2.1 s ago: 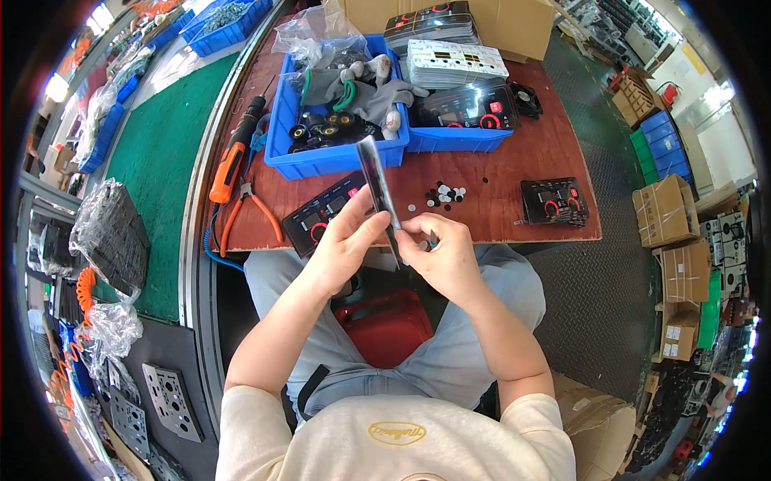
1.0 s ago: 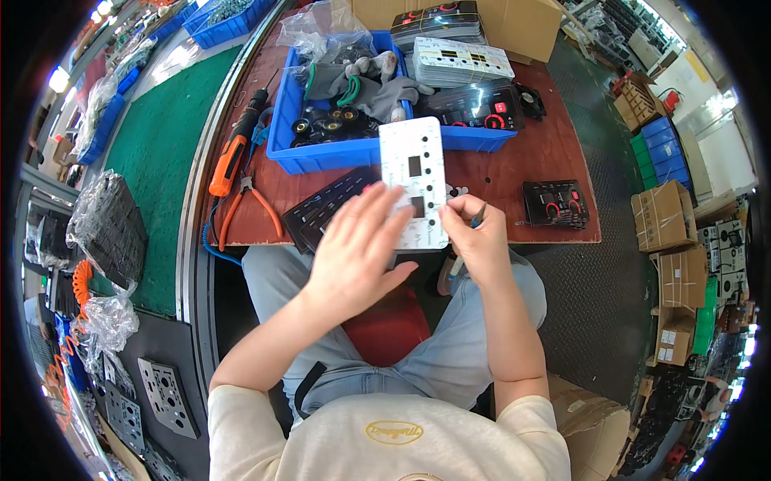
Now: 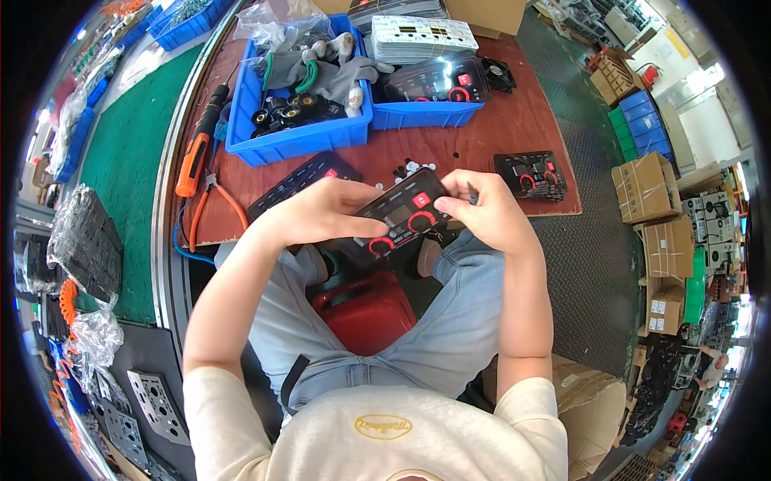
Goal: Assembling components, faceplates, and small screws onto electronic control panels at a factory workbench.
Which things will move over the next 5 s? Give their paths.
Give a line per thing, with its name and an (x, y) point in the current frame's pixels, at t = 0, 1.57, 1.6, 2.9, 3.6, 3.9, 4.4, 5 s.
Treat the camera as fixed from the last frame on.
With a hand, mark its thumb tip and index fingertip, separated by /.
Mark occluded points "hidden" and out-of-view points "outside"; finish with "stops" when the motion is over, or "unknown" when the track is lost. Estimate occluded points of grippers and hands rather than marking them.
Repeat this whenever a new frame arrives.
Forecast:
black faceplate with red dial rings: (398, 216) (392, 190) (394, 192) (387, 172) (391, 138) (417, 154) (396, 148) (444, 69)
slim craft knife with teal grip: hidden (455, 172) (459, 171) (447, 174) (491, 201) (492, 206) (462, 191) (469, 197)
left hand: (381, 226)/(389, 202) (401, 175)/(404, 172) (403, 174)/(406, 170) (398, 156)/(396, 149) (399, 170)/(405, 164) (405, 176)/(411, 171) (400, 169)/(405, 158) (409, 87)/(409, 60)
right hand: (439, 205)/(439, 200) (425, 177)/(427, 162) (429, 175)/(429, 158) (418, 174)/(423, 179) (425, 174)/(435, 174) (418, 172)/(427, 173) (424, 177)/(418, 163) (424, 181)/(423, 176)

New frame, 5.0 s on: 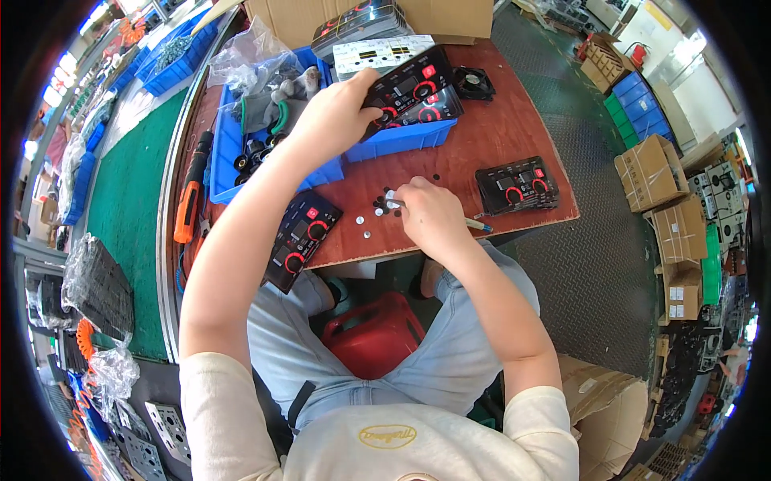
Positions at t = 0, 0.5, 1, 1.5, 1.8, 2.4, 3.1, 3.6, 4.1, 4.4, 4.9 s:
black faceplate with red dial rings: (407, 89) (409, 107) stops
slim craft knife with teal grip: (453, 218) (449, 219) (439, 213) (413, 210) (396, 208) (361, 205) (329, 207) hidden hidden hidden hidden
left hand: (375, 114)/(372, 85) (371, 125)/(376, 93) (298, 234)/(274, 205) (297, 270)/(271, 220) (297, 275)/(267, 224) (288, 268)/(258, 220) (289, 276)/(256, 226) (283, 277)/(254, 221) (277, 269)/(256, 220) (265, 259)/(261, 236) (268, 256)/(267, 239)
right hand: (405, 207)/(403, 202) (401, 215)/(397, 206) (399, 203)/(400, 198) (367, 204)/(372, 199) (358, 206)/(363, 201) (334, 210)/(348, 205) (322, 223)/(328, 204) (317, 221)/(328, 200) (318, 222)/(327, 200) (320, 225)/(322, 206) (323, 225)/(323, 212)

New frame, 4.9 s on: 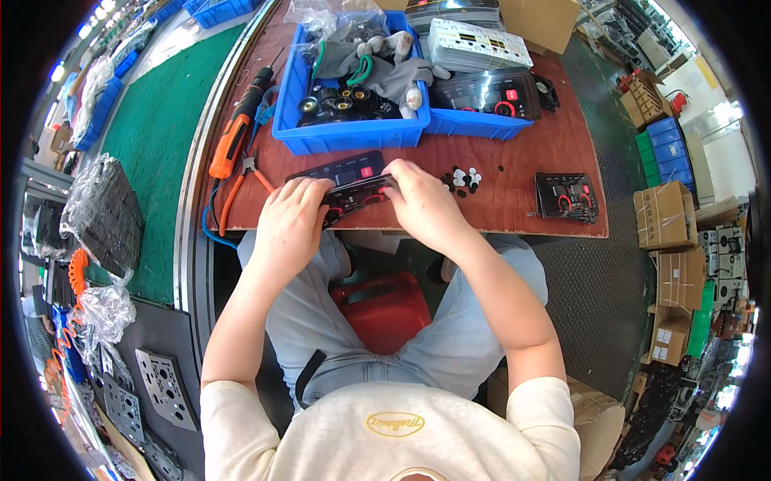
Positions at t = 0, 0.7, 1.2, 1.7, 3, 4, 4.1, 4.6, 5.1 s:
black faceplate with red dial rings: (355, 196) (383, 191) (367, 208) (394, 187) (412, 178) (430, 181) (429, 183) (434, 186) (432, 191)
slim craft knife with teal grip: hidden hidden hidden hidden (500, 228) (526, 221) (519, 218) (517, 228) (500, 227)
left hand: (325, 207)/(329, 190) (377, 207)/(376, 195) (374, 218)/(369, 203) (402, 187)/(404, 179) (412, 163)/(407, 156) (436, 172)/(435, 164) (438, 172)/(437, 167) (435, 181)/(430, 177) (432, 175)/(431, 166)
right hand: (389, 188)/(392, 175) (418, 189)/(418, 182) (404, 194)/(412, 189) (434, 191)/(450, 188) (434, 178)/(440, 187) (475, 179)/(481, 179) (472, 180)/(479, 179) (456, 186)/(466, 185) (447, 191)/(455, 181)

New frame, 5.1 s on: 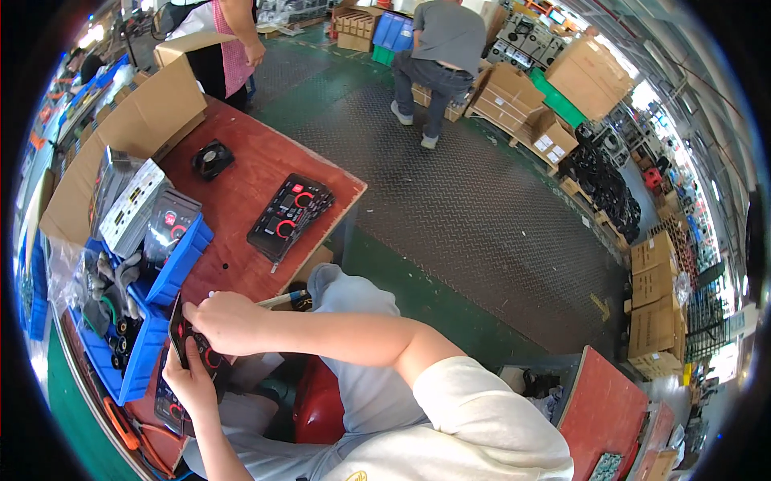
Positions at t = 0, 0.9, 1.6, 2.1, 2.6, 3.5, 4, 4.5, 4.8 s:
black faceplate with red dial rings: (196, 349) (183, 335) (195, 337) (173, 339) hidden hidden hidden hidden (175, 368)
slim craft knife with teal grip: (267, 303) (265, 319) (251, 300) (262, 297) (237, 286) hidden hidden hidden (282, 258)
left hand: (186, 338)/(184, 329) (186, 337)/(178, 323) (190, 324)/(194, 317) (186, 331)/(183, 320) (166, 324)/(159, 320) (163, 320)/(157, 310) (133, 346)/(147, 337) (156, 332)/(167, 310) (161, 355)/(162, 344)
right hand: (208, 332)/(205, 320) (199, 335)/(200, 320) (200, 313)/(207, 304) (202, 328)/(201, 317) (177, 322)/(177, 308) (171, 303)/(178, 297) (144, 314)/(154, 311) (203, 306)/(202, 300) (227, 277)/(228, 276)

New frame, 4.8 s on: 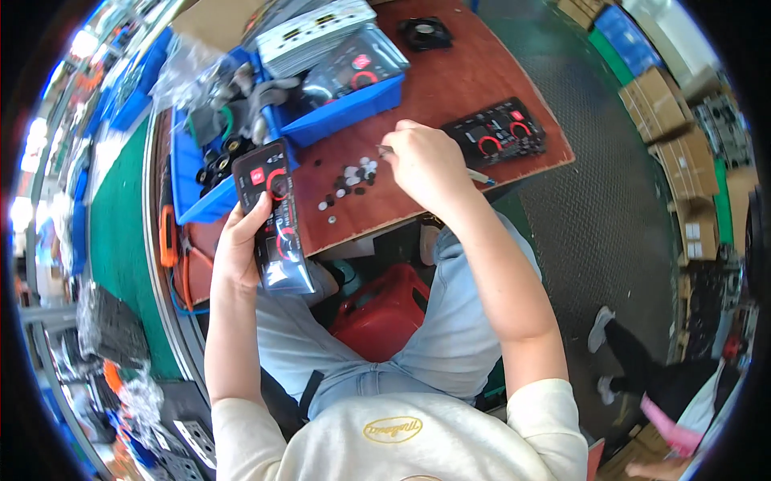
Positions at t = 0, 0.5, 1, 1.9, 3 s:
black faceplate with red dial rings: (272, 216) (269, 235) (311, 200) (298, 168) hidden
slim craft knife with teal grip: (464, 171) (434, 171) (378, 179) (384, 192) (387, 173)
left hand: (264, 195)/(272, 185) (265, 213)/(270, 205) (308, 219)/(323, 208) (313, 195)/(319, 186) (272, 166)/(277, 161)
right hand: (392, 154)/(393, 154) (369, 161)/(368, 156) (323, 164)/(334, 163) (353, 199)/(355, 185) (327, 176)/(344, 152)

